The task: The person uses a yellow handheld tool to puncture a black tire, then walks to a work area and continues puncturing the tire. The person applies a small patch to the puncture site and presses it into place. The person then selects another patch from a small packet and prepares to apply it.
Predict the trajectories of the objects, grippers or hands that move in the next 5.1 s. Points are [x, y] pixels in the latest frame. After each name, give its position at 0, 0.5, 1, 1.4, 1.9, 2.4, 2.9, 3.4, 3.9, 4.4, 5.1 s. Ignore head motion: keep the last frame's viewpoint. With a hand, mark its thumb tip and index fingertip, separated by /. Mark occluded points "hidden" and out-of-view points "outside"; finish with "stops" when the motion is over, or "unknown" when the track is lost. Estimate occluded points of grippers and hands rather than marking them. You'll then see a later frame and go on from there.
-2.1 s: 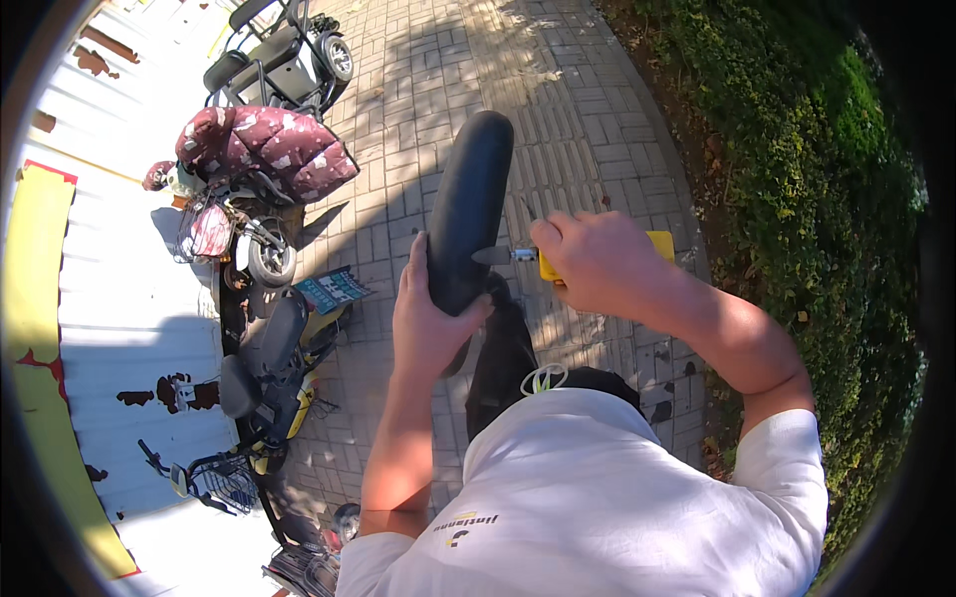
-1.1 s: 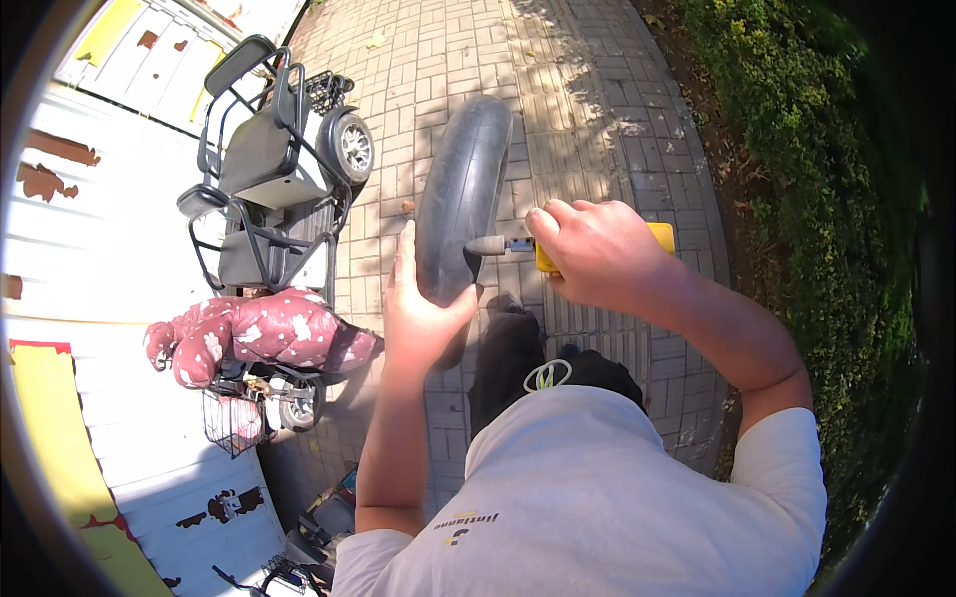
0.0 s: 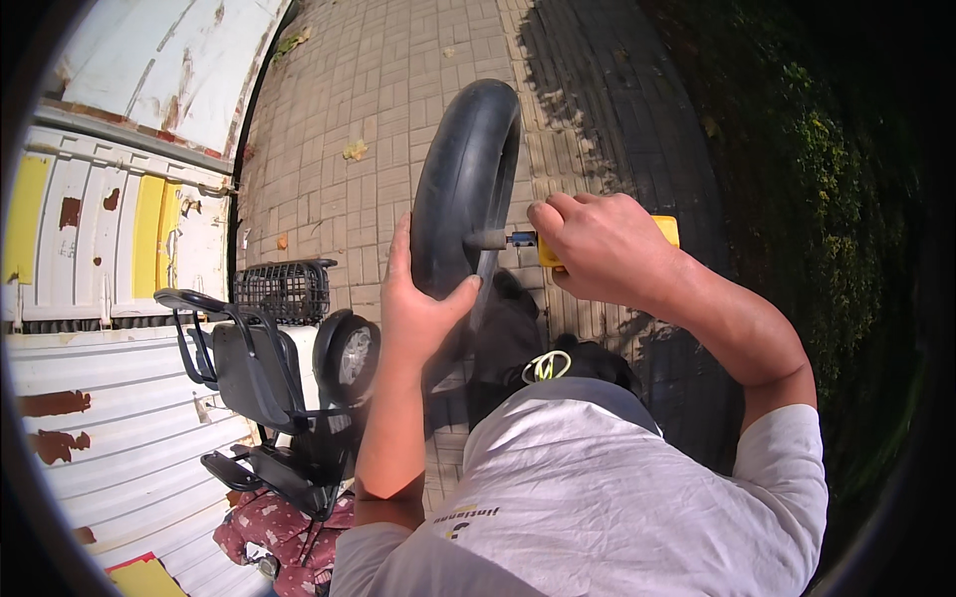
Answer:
black rubber inner tube: [462, 197] outside outside outside outside outside outside outside outside outside outside
yellow handheld rotary grinder: [574, 239] outside outside outside outside outside outside outside outside outside outside
left hand: [471, 279]/[409, 211] [445, 6]/outside outside outside outside outside outside outside outside outside outside
right hand: [563, 256]/[551, 221] outside outside outside outside outside outside outside outside outside outside

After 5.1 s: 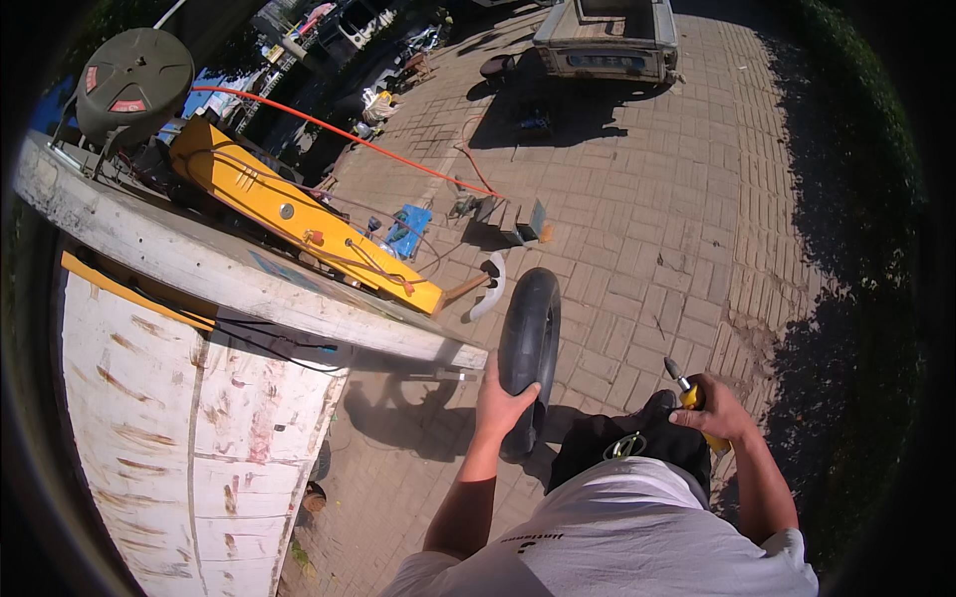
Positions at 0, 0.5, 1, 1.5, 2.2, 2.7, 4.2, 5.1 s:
black rubber inner tube: [527, 343] [500, 217] [401, 116] [316, 124] [309, 141] [325, 162] [314, 201] [312, 205]
yellow handheld rotary grinder: [696, 406] [678, 215] [639, 122] [565, 70] [499, 74] [408, 82] [320, 152] [310, 157]
left hand: [536, 386]/[499, 352] [513, 226]/[480, 221] [396, 109]/[381, 118] [294, 102]/[279, 118] [296, 130]/[278, 145] [319, 159]/[309, 170] [313, 196]/[312, 212] [311, 201]/[309, 216]
right hand: [671, 420]/[684, 390] [667, 228]/[674, 216] [633, 131]/[636, 123] [555, 76]/[557, 72] [488, 84]/[490, 79] [408, 87]/[409, 85] [322, 151]/[322, 153] [313, 156]/[313, 158]

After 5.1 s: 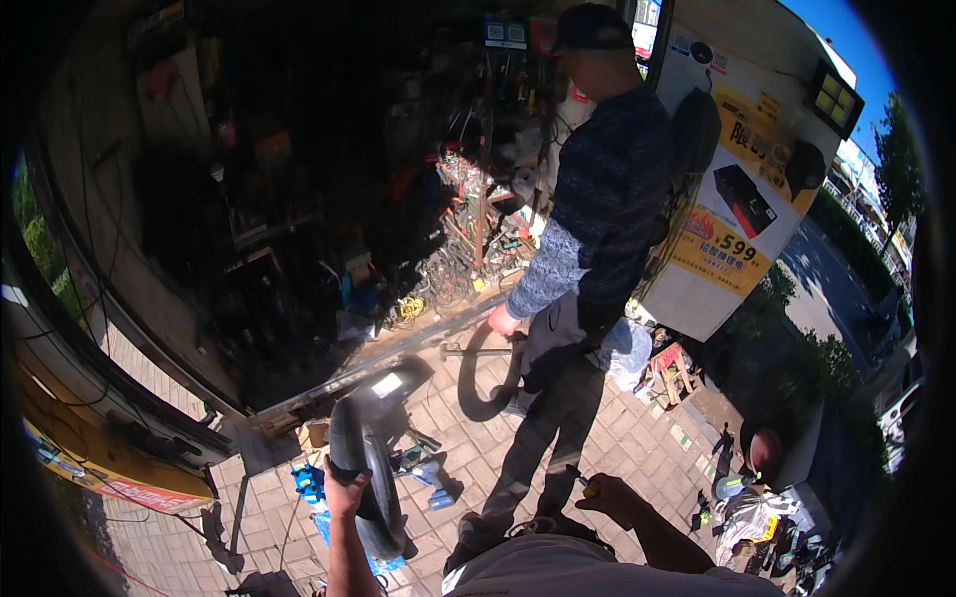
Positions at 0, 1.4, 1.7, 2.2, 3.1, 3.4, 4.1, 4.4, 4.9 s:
black rubber inner tube: [364, 467] [363, 460] [368, 485] [466, 555] outside hidden hidden hidden hidden
yellow handheld rotary grinder: [593, 488] [592, 495] [598, 488] [644, 524] outside outside hidden hidden hidden
left hand: [368, 473]/[328, 452] [369, 472]/[329, 448] [377, 492]/[328, 471] [503, 569]/[418, 576] outside unknown
right hand: [574, 507]/[589, 494] [575, 513]/[587, 497] [584, 508]/[591, 492] [651, 529]/[614, 533] outside outside unknown

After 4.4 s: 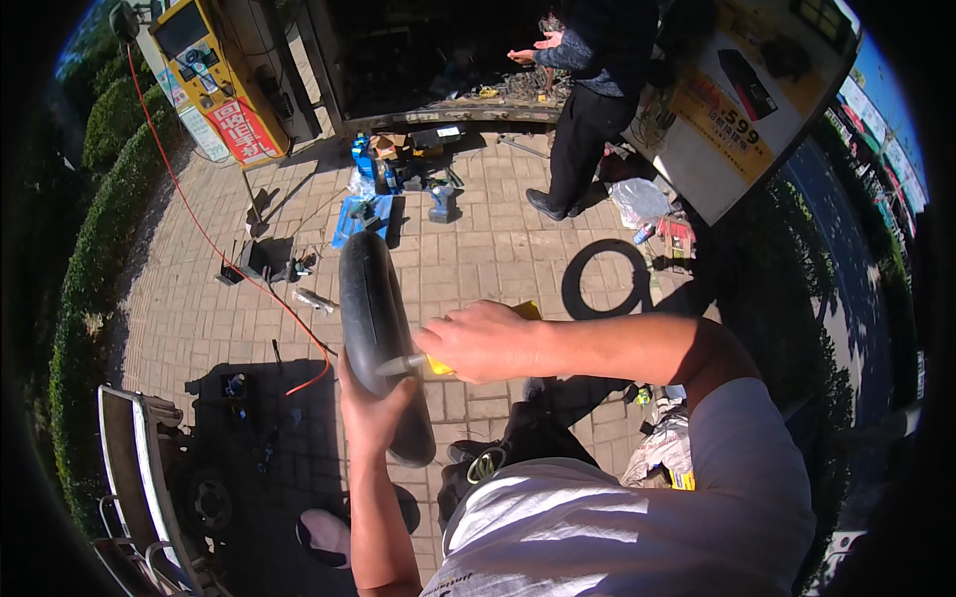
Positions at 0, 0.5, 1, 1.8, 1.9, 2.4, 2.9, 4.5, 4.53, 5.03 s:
black rubber inner tube: [378, 331] [409, 348] [536, 336] [542, 358] [517, 370] [377, 412] [387, 406] [406, 437] [406, 437] [425, 437]
yellow handheld rotary grinder: [456, 346] [481, 366] [588, 376] [574, 411] [561, 418] [603, 482] [626, 501] [486, 514] [485, 513] [495, 512]
left hand: [413, 381]/[352, 341] [436, 399]/[377, 347] [537, 394]/[496, 324] [528, 417]/[506, 343] [508, 427]/[484, 354] [385, 450]/[364, 397] [381, 442]/[367, 382] [410, 498]/[378, 407] [409, 497]/[377, 407] [425, 500]/[394, 414]
right hand: [452, 351]/[435, 330] [471, 375]/[468, 356] [566, 388]/[574, 375] [559, 406]/[566, 397] [539, 420]/[546, 410] [605, 457]/[608, 462] [637, 480]/[637, 487] [464, 523]/[491, 501] [466, 521]/[491, 501] [486, 519]/[501, 501]

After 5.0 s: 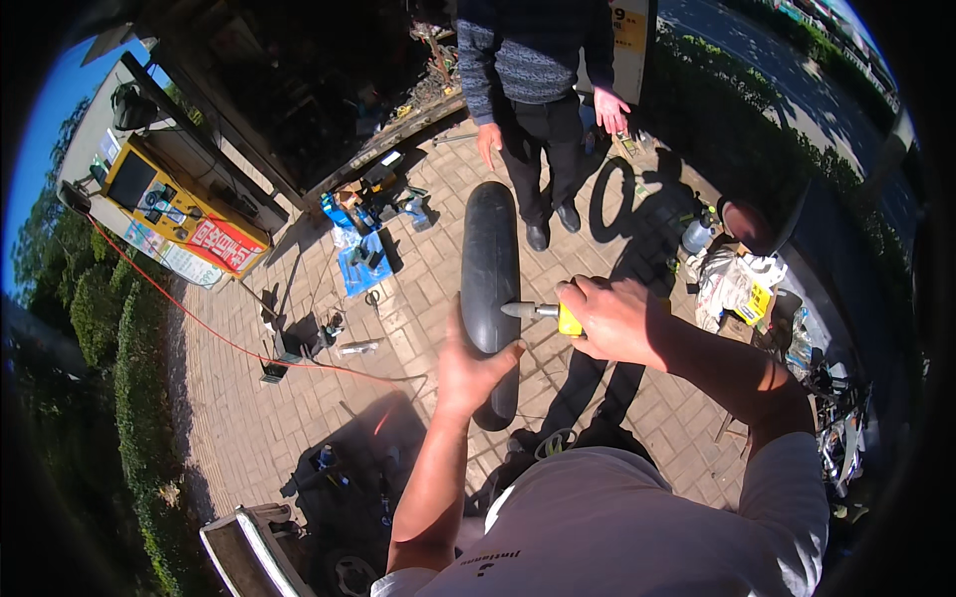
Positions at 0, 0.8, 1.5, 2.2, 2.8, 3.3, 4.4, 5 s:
black rubber inner tube: [490, 291] [497, 297] [482, 304] [490, 301] [490, 299] [505, 297] [417, 362] [289, 445]
yellow handheld rotary grinder: [580, 318] [587, 336] [573, 327] [578, 329] [577, 330] [589, 326] [511, 364] [333, 428]
left hand: [521, 345]/[459, 294] [523, 348]/[463, 299] [512, 354]/[452, 302] [517, 353]/[456, 302] [517, 348]/[459, 299] [534, 344]/[473, 296] [456, 405]/[389, 366] [331, 469]/[284, 460]
right hand: [578, 333]/[576, 302] [582, 348]/[581, 314] [573, 343]/[565, 307] [576, 346]/[560, 301] [579, 349]/[563, 307] [590, 346]/[572, 302] [519, 384]/[486, 350] [349, 443]/[319, 431]

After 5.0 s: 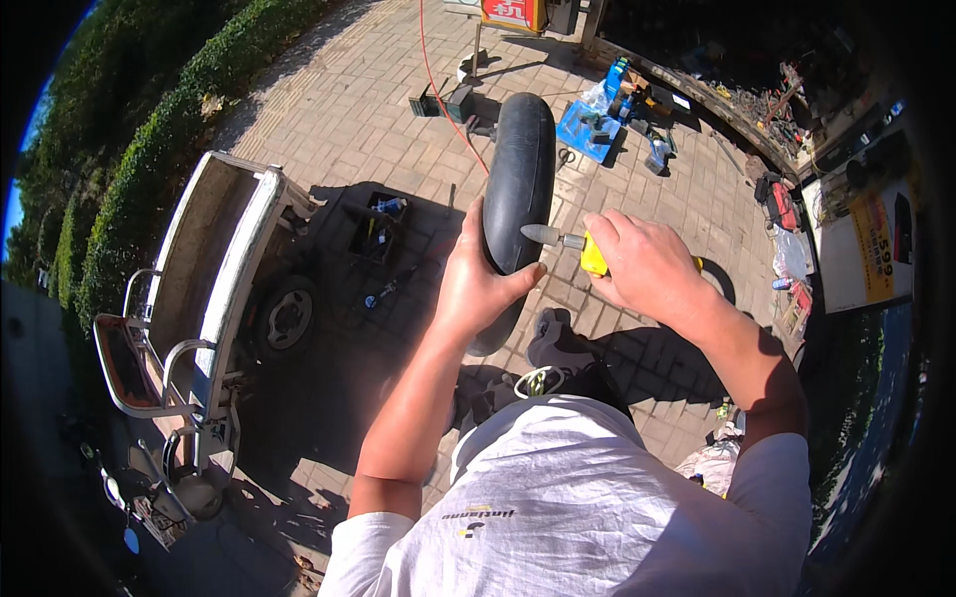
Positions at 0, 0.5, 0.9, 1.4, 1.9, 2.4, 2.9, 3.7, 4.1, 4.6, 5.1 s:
black rubber inner tube: [517, 201] [374, 162] [324, 159] [278, 171] [248, 187] [287, 216] [334, 265] [320, 293] [337, 306] [342, 299] [327, 293]
yellow handheld rotary grinder: [608, 254] [458, 156] [389, 129] [333, 143] [283, 181] [315, 210] [360, 263] [354, 276] [363, 288] [366, 290] [355, 283]
left hand: [540, 273]/[478, 202] [415, 201]/[349, 184] [363, 172]/[304, 181] [303, 184]/[263, 191] [249, 207]/[244, 197] [295, 236]/[278, 230] [339, 282]/[328, 274] [324, 300]/[314, 290] [343, 315]/[329, 306] [347, 317]/[333, 304] [337, 314]/[323, 302]
right hand: [595, 278]/[596, 241] [462, 172]/[444, 145] [402, 145]/[367, 122] [344, 159]/[316, 140] [288, 198]/[270, 176] [320, 221]/[305, 205] [360, 273]/[357, 255] [356, 283]/[343, 269] [362, 295]/[357, 286] [362, 299]/[358, 291] [353, 294]/[348, 284]

